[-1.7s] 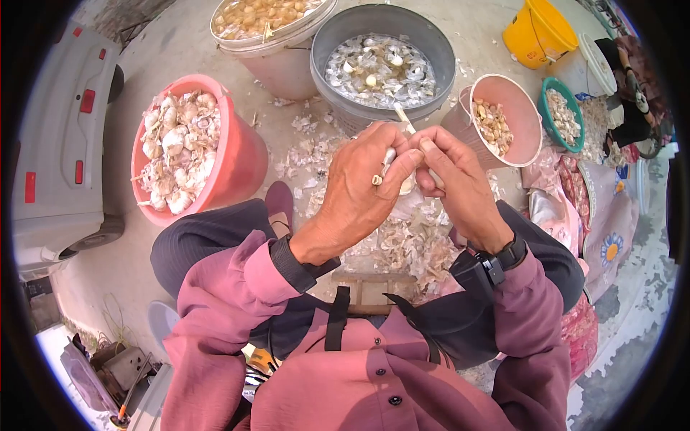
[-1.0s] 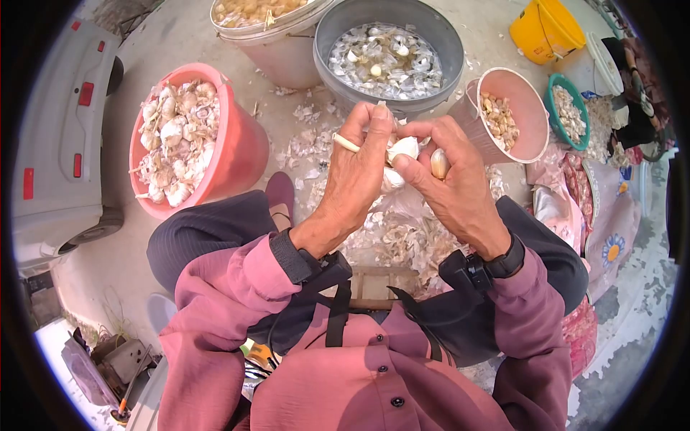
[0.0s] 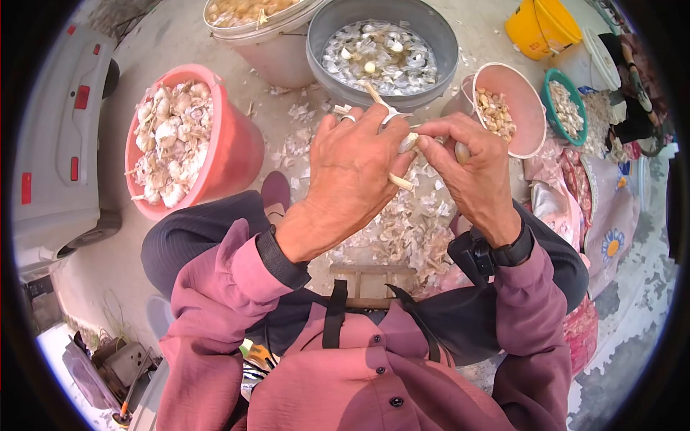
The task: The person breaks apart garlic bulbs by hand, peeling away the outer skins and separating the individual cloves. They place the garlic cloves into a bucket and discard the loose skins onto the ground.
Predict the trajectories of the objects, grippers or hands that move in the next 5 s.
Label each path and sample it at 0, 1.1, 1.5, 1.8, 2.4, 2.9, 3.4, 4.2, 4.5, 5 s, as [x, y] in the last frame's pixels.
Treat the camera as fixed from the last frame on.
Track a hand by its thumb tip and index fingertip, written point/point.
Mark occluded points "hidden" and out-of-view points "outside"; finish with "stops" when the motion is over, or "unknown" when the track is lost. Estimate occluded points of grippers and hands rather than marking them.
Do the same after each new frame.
garlic bulb with stalk and papery skin: [386, 138] [381, 134] [379, 141] [393, 161] [391, 161] [388, 158] [384, 155] [387, 155] [387, 156] [387, 148]
white garlic clove: [408, 142] [404, 116] [399, 123] [425, 154] [423, 147] [421, 150] [415, 148] [418, 145] [417, 148] [429, 135]
tan garlic clove: [463, 152] [457, 155] [469, 147] [452, 168] [456, 158] [456, 161] stops
left hand: [406, 157]/[402, 134] [415, 134]/[403, 123] [410, 132]/[394, 145] [420, 151]/[406, 172] [412, 164]/[401, 165] [404, 157]/[402, 161] [412, 160]/[401, 160] [412, 160]/[405, 157] [407, 162]/[405, 158] [409, 132]/[405, 145]
right hand: [425, 143]/[424, 132] [429, 153]/[430, 154] [438, 133]/[431, 121] [423, 168]/[409, 139] [422, 147]/[419, 138] [431, 145]/[421, 140] [424, 153]/[419, 139] [426, 152]/[424, 134] [425, 154]/[423, 136] [445, 129]/[425, 129]

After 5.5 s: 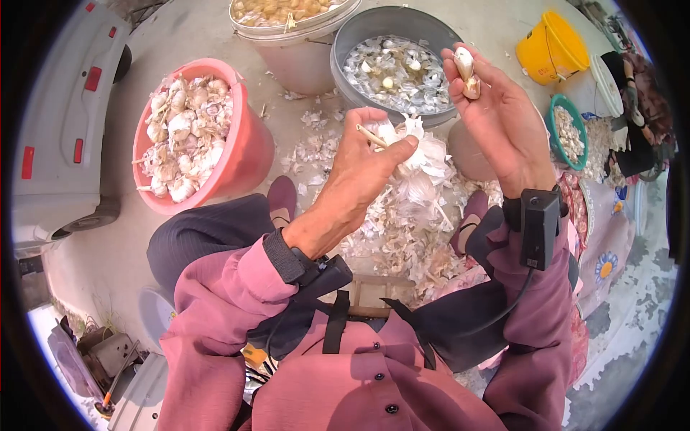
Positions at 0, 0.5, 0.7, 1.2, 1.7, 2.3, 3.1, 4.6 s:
garlic bulb with stalk and papery skin: [397, 142] [399, 144] [395, 136] [411, 128] [403, 128] [428, 172] [433, 189] [423, 163]
white garlic clove: [464, 60] [473, 5] hidden hidden hidden hidden hidden hidden
left hand: [408, 142]/[387, 126] [414, 161]/[403, 133] [408, 143]/[406, 127] [437, 137]/[407, 105] [418, 150]/[403, 106] [405, 189]/[430, 135] [418, 207]/[453, 169] [437, 183]/[429, 150]
right hand: [483, 62]/[456, 54] [464, 8]/outside [441, 67]/[444, 51] [434, 148]/[436, 146] [411, 210]/[412, 203] [440, 179]/[443, 170] [448, 175]/[450, 168] [493, 118]/[467, 142]

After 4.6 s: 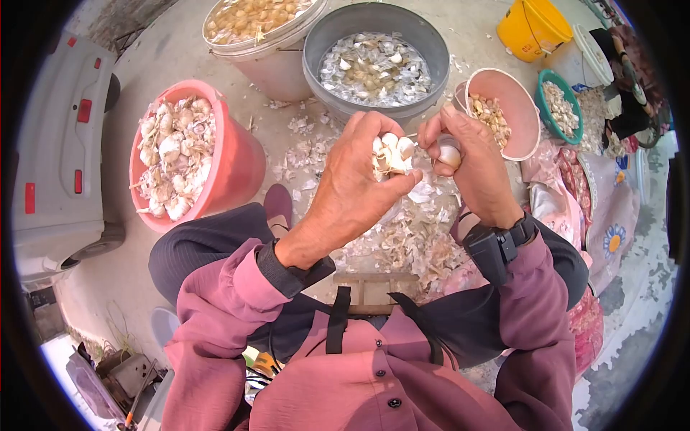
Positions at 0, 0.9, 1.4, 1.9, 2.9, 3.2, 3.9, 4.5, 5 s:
garlic bulb with stalk and papery skin: [392, 155] [408, 164] [409, 160] [408, 168] [402, 156] [403, 158] [406, 163] [404, 149] [381, 157]
handful of purplish garlic cloves: [448, 154] [440, 182] [451, 175] [448, 170] [444, 162] [445, 165] [436, 164] [439, 161] [426, 173]
left hand: [410, 173]/[396, 141] [422, 182]/[403, 134] [422, 183]/[417, 139] [423, 180]/[413, 138] [411, 171]/[409, 132] [409, 176]/[411, 134] [404, 178]/[406, 142] [417, 161]/[408, 123] [395, 173]/[390, 143]
right hand: [458, 98]/[434, 127] [434, 133]/[417, 146] [443, 126]/[431, 160] [428, 144]/[419, 163] [404, 177]/[420, 157] [418, 166]/[422, 152] [407, 155]/[406, 166] [436, 134]/[419, 147] [408, 157]/[406, 163]

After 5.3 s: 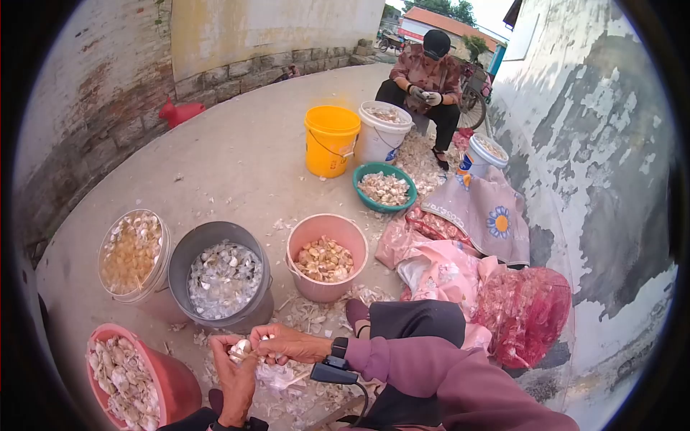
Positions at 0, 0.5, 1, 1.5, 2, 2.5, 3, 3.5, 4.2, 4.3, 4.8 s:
garlic bulb with stalk and papery skin: [240, 350] [223, 350] [218, 348] [256, 371] [296, 409] [288, 416] [298, 419] [293, 407] [290, 408] [290, 407] [301, 400]
handful of purplish garlic cloves: [270, 347] [283, 341] hidden hidden hidden hidden hidden hidden hidden hidden hidden
left hand: [254, 355]/[237, 342] [236, 353]/[227, 344] [226, 350]/[207, 338] [271, 375]/[248, 361] [308, 411]/[286, 396] [302, 423]/[278, 405] [309, 420]/[291, 410] [306, 411]/[290, 398] [297, 407]/[282, 402] [298, 407]/[283, 401] [308, 409]/[298, 403]
right hand: [256, 349]/[257, 349] [265, 331]/[264, 333] [218, 243]/[228, 248] [256, 368]/[259, 356] [296, 398]/[297, 397] [308, 389]/[305, 405] [295, 416]/[293, 405] [304, 404]/[286, 389] [294, 399]/[299, 396] [296, 394]/[298, 391] [303, 376]/[298, 388]

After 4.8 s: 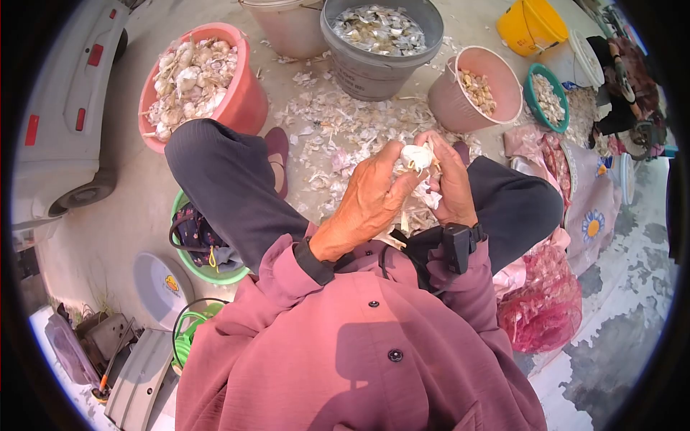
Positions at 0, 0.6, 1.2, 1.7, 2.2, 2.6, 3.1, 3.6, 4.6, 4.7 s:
garlic bulb with stalk and papery skin: [413, 162] [401, 169] [407, 186] [366, 155] [318, 156] [273, 144] [300, 157] [303, 156] [344, 158] [350, 154]
handful of yellowish garlic cloves: hidden [450, 179] [448, 170] [432, 161] [440, 58] hidden hidden hidden hidden hidden
left hand: [419, 173]/[408, 161] [400, 184]/[394, 165] [399, 196]/[403, 172] [378, 170]/[373, 152] [331, 157]/[328, 153] [275, 147]/[275, 142] [305, 158]/[304, 157] [308, 157]/[308, 155] [353, 164]/[351, 169] [361, 159]/[358, 164]
right hand: [436, 140]/[418, 148] [418, 181]/[418, 166] [417, 175]/[422, 171] [426, 144]/[408, 154] [462, 37]/[433, 39] [400, 106]/[391, 108] [378, 209]/[390, 197] [416, 178]/[422, 175] [339, 136]/[337, 150] [347, 131]/[345, 145]

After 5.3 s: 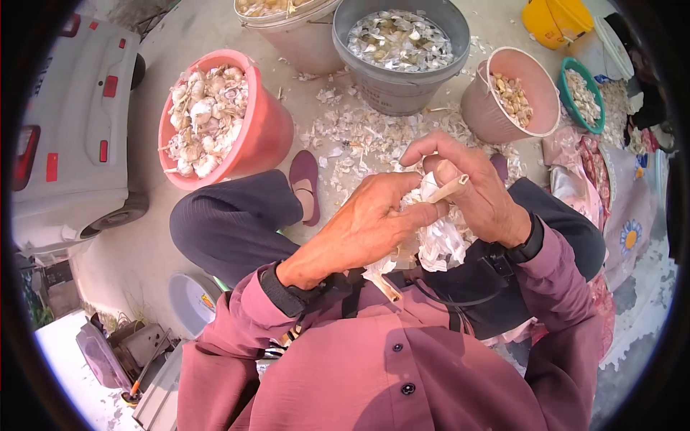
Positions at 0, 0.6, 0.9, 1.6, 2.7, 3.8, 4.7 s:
garlic bulb with stalk and papery skin: [429, 192] [421, 107] [419, 103] [420, 87] hidden hidden hidden
white garlic clove: hidden hidden hidden [427, 74] [428, 58] [455, 51] [427, 64]
left hand: [441, 211]/[417, 215] [431, 111]/[425, 129] [423, 110]/[420, 119] [423, 93]/[427, 102] [432, 58]/[426, 77] [416, 19]/[405, 1] [426, 49]/[421, 57]
right hand: [439, 163]/[414, 160] [412, 65]/[420, 81] [415, 62]/[418, 82] [446, 47]/[437, 42] [439, 52]/[426, 50] [472, 49]/[454, 49] [440, 80]/[432, 78]

